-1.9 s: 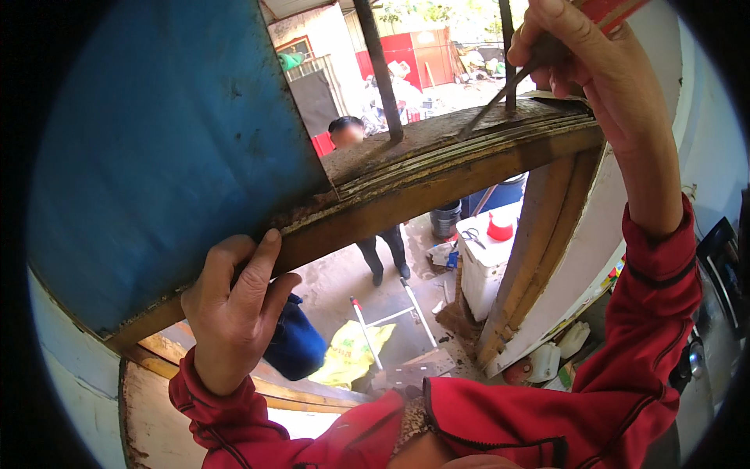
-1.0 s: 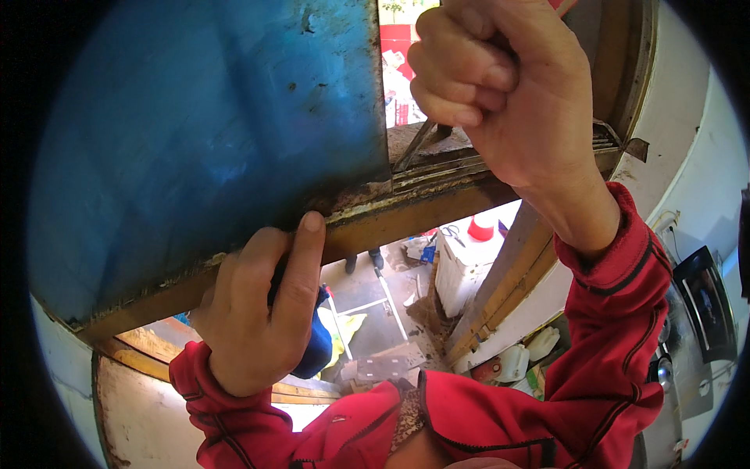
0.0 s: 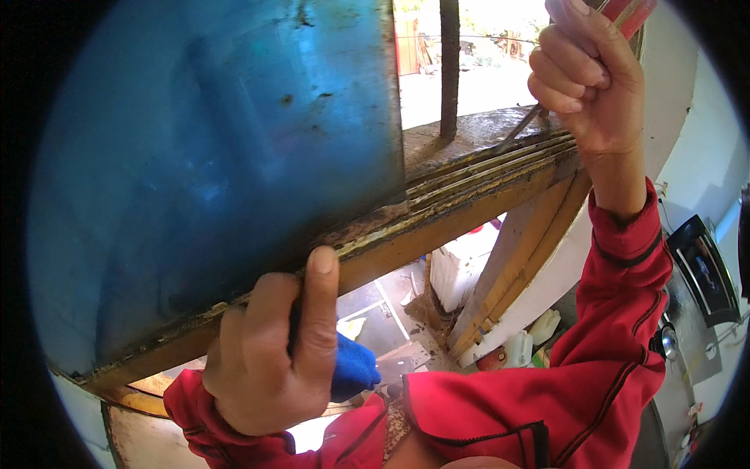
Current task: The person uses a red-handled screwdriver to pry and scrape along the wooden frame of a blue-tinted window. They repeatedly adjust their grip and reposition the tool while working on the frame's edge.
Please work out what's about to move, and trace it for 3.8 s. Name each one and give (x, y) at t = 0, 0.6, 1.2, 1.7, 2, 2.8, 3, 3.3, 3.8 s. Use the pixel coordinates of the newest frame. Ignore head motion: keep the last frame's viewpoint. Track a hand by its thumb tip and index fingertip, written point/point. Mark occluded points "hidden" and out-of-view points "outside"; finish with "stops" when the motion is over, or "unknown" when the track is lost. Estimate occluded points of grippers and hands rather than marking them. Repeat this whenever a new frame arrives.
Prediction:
red-handled screwdriver: (533, 114) (485, 121) (579, 114) (461, 127) (541, 116) (483, 126) (465, 126) (459, 145) (612, 117)
blue cloth: (349, 365) (353, 349) (355, 360) (350, 359) (350, 353) (352, 379) (352, 375) (353, 370) (358, 370)
left hand: (300, 299)/(321, 250) (304, 300)/(313, 253) (315, 289)/(317, 247) (306, 284)/(316, 247) (315, 284)/(309, 265) (309, 278)/(320, 239) (307, 280)/(321, 240) (302, 287)/(321, 243) (304, 273)/(320, 236)
right hand: (582, 19)/(605, 80) outside/(563, 65) (633, 45)/(629, 73) outside/(545, 42) (607, 34)/(611, 75) outside/(596, 17) outside/(558, 17) outside/(515, 10) (660, 56)/(663, 92)

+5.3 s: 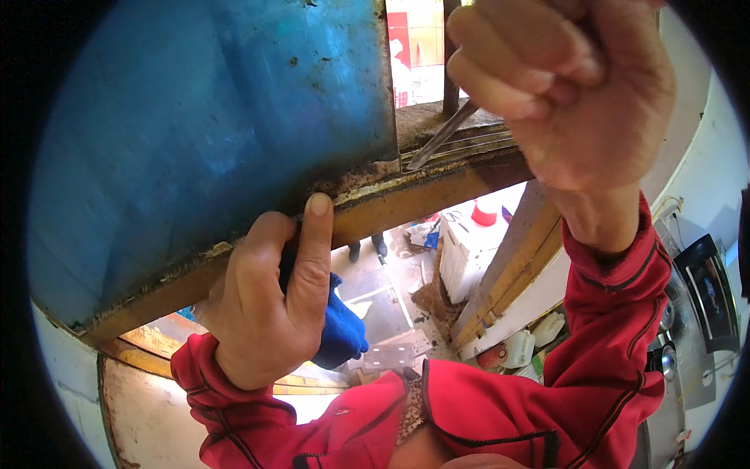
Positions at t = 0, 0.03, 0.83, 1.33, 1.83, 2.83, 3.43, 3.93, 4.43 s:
red-handled screwdriver: (465, 113) (459, 114) (533, 79) (439, 86) (448, 107) hidden (410, 100) (495, 98) (398, 97)
blue cloth: (341, 328) (340, 327) (341, 285) (345, 296) (342, 315) (349, 329) (345, 324) (343, 331) (345, 331)
left hand: (307, 238)/(313, 199) (306, 238)/(312, 199) (309, 263)/(315, 215) (313, 259)/(315, 208) (314, 243)/(309, 209) (310, 243)/(316, 199) (302, 238)/(321, 196) (313, 248)/(317, 200) (310, 242)/(320, 195)
right hand: outside/(603, 42) outside/(601, 43) outside/(559, 4) outside/(536, 32) outside/(583, 28) unknown

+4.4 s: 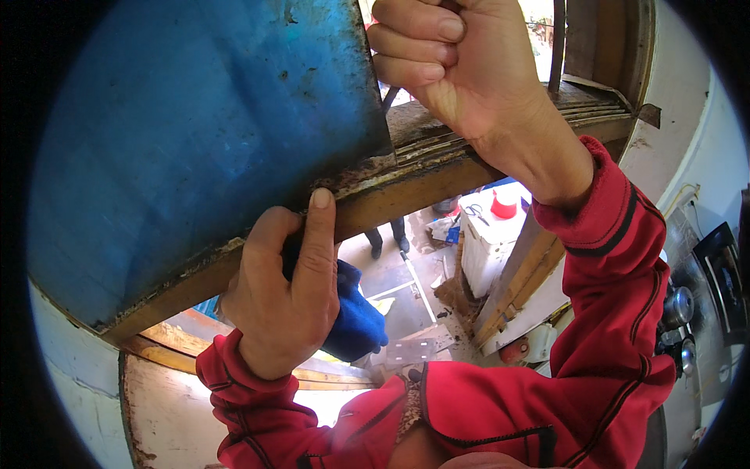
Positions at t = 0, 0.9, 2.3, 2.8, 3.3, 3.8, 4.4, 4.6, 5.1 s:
red-handled screwdriver: (391, 94) (502, 75) (552, 59) (676, 96) (625, 72) (705, 160) (627, 256) (627, 254) (653, 202)
blue cloth: (354, 319) (350, 320) (347, 333) (349, 334) (357, 324) (365, 306) (360, 284) (362, 274) (366, 276)
left hand: (321, 235)/(325, 190) (325, 233)/(328, 189) (315, 228)/(315, 188) (322, 232)/(320, 188) (321, 236)/(319, 192) (320, 238)/(315, 201) (318, 254)/(303, 214) (330, 254)/(312, 222) (329, 253)/(319, 210)
right hand: outside/(458, 13) outside/(568, 22) outside/(576, 22) (647, 37)/(647, 47) (616, 80)/(627, 82) (712, 146)/(689, 147) (613, 281)/(619, 246) (628, 268)/(625, 241) (648, 225)/(658, 163)

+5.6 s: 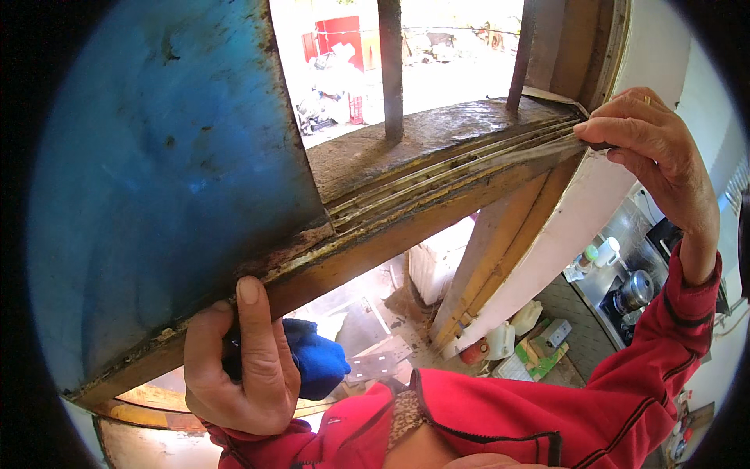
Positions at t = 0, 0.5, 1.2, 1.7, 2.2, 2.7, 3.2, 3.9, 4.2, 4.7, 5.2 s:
red-handled screwdriver: (586, 142) (597, 126) (534, 124) (492, 142) (520, 147) (498, 134) (493, 138) (489, 113) (495, 107) (508, 98) (479, 119)
blue cloth: (315, 361) (321, 359) (310, 364) (306, 371) (312, 376) (310, 379) (313, 374) stops
left hand: (264, 305)/(250, 275) (273, 310)/(246, 272) (278, 309)/(258, 272) (272, 305)/(255, 273) (265, 300)/(257, 268) (249, 303)/(257, 267) (257, 299)/(257, 268) (261, 297)/(258, 268) (261, 294)/(255, 267) (260, 297)/(256, 268) (257, 298)/(254, 271)
right hand: (616, 148)/(590, 127) (606, 127)/(582, 115) (556, 127)/(523, 113) (529, 143)/(482, 136) (534, 153)/(496, 137) (521, 129)/(476, 125) (521, 132)/(476, 127) (507, 120)/(469, 110) (513, 120)/(471, 109) (520, 110)/(483, 93) (511, 125)/(457, 119)

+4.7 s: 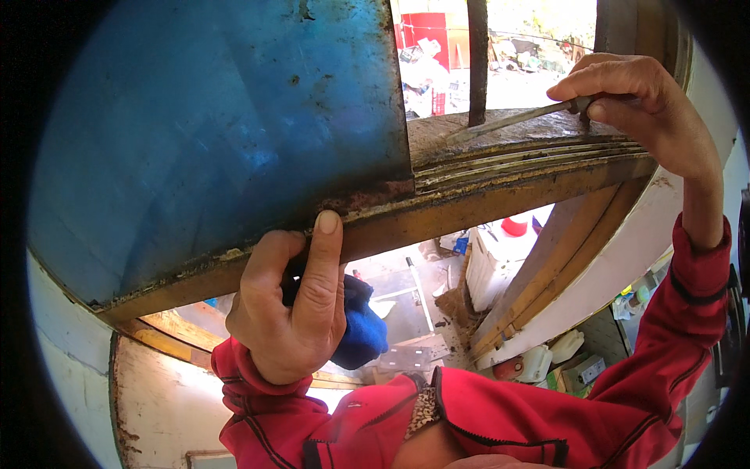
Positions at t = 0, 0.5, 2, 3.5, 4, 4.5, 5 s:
red-handled screwdriver: (572, 104) (546, 121) (543, 109) (339, 322) (330, 329) (339, 326) (345, 343)
blue cloth: (361, 325) (361, 322) (339, 359) (237, 399) (210, 391) (209, 380) (219, 389)
left hand: (326, 248)/(332, 213) (322, 248)/(330, 216) (334, 259)/(338, 209) (167, 321)/(124, 302) (150, 309)/(118, 287) (153, 311)/(113, 295) (155, 323)/(114, 298)
right hand: (582, 118)/(550, 97) (573, 130)/(527, 117) (583, 117)/(556, 98) (351, 334)/(328, 316) (341, 335)/(316, 322) (354, 332)/(327, 320) (360, 352)/(330, 337)

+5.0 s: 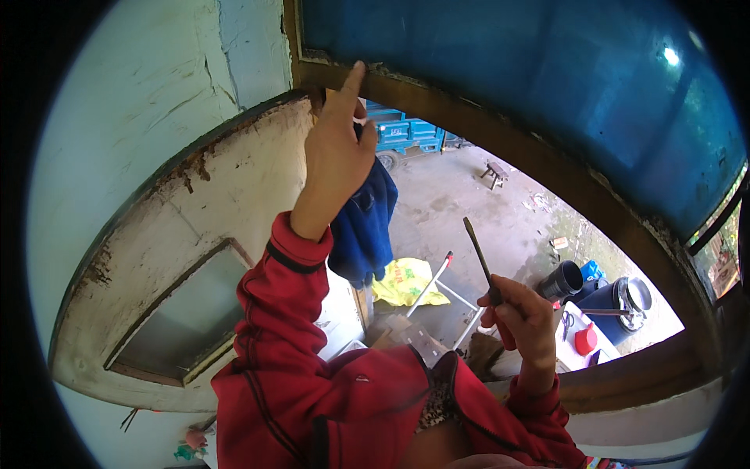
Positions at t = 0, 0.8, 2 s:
red-handled screwdriver: (495, 294) (523, 310) hidden
blue cloth: (363, 225) (397, 213) (387, 213)
left hand: (366, 123)/(364, 65) (406, 118)/(409, 82) (424, 118)/(424, 83)
right hand: (497, 310)/(490, 280) (527, 324)/(524, 290) (671, 271)/(665, 223)

